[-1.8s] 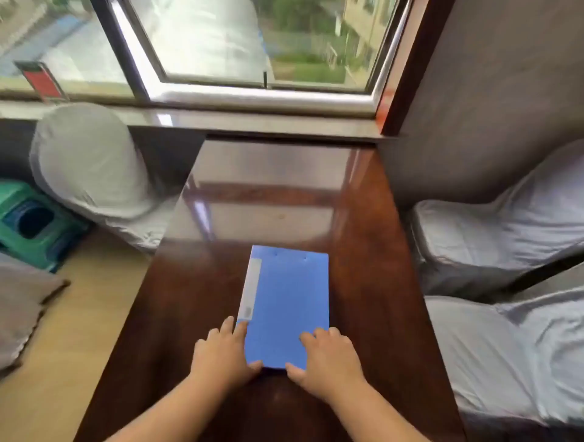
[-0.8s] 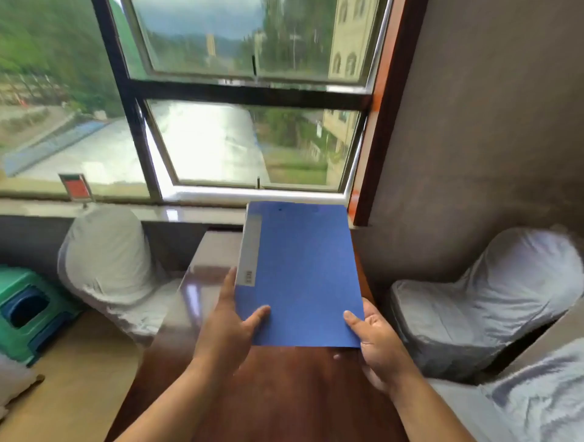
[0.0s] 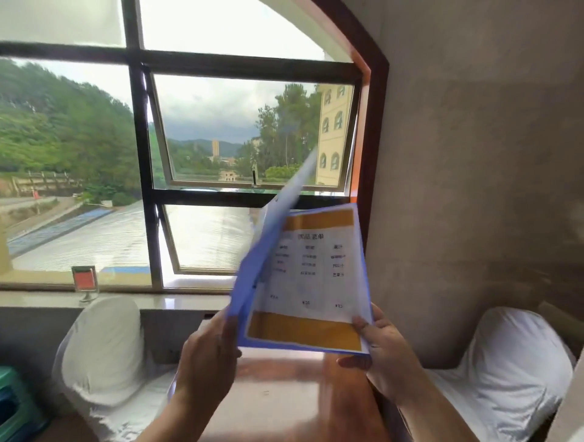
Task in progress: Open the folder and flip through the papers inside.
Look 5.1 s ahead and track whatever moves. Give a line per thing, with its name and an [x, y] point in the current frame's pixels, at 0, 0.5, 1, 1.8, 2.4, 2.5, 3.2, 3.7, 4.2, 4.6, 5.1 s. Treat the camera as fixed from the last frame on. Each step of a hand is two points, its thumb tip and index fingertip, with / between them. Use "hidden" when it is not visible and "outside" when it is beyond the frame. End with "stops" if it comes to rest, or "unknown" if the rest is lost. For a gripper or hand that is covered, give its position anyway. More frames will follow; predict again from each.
blue folder: [299, 278] [251, 265] [253, 281] [234, 275] [247, 274] [247, 272] [234, 276] [260, 266] [253, 269] [226, 276] [233, 265]
clipped paper menu pages: [308, 276] [308, 276] [308, 276] [295, 269] [262, 272] [263, 271] [272, 270] [271, 263] [266, 266] [249, 271] [254, 263]
left hand: [233, 312]/[246, 316] [208, 313]/[226, 338] [245, 327]/[231, 350] [247, 301]/[248, 317] [189, 312]/[182, 330] [211, 315]/[196, 333] [293, 324]/[285, 325] [208, 309]/[212, 317] [213, 318]/[203, 334] [306, 345]/[287, 307] [319, 340]/[294, 297]
right hand: [350, 320]/[342, 305] [357, 318]/[349, 305] [353, 323]/[345, 309] [356, 320]/[339, 312] [363, 315]/[349, 307] [362, 316]/[347, 308] [347, 317]/[331, 309] [372, 313]/[356, 304] [364, 309]/[350, 304] [346, 312]/[329, 308] [351, 311]/[332, 303]

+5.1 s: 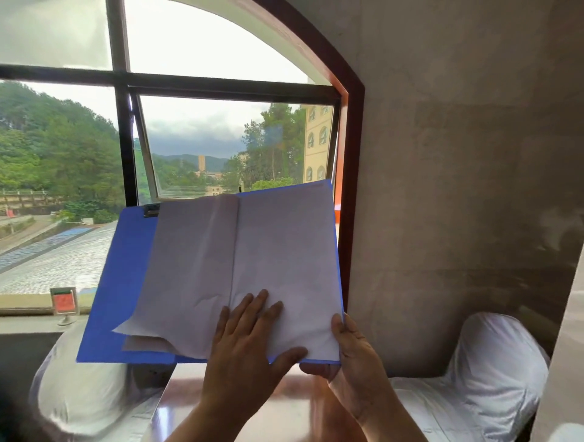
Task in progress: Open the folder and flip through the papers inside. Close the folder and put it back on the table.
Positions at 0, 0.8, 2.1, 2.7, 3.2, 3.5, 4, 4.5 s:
blue folder: [219, 281] [241, 270] [240, 267] [237, 270] [283, 283] [277, 281] [279, 316] outside
clipped paper menu pages: [239, 278] [253, 267] [262, 266] [260, 269] [316, 275] hidden hidden hidden
left hand: [301, 350]/[277, 309] [216, 313]/[212, 323] [199, 328]/[212, 342] [197, 332]/[208, 347] [255, 362]/[240, 316] [236, 328]/[217, 300] [245, 363]/[228, 352] outside
right hand: [331, 320]/[314, 314] [348, 310]/[332, 301] [358, 309]/[341, 300] [361, 313]/[344, 304] [336, 321]/[325, 313] [345, 306]/[311, 313] [317, 357]/[321, 346] outside

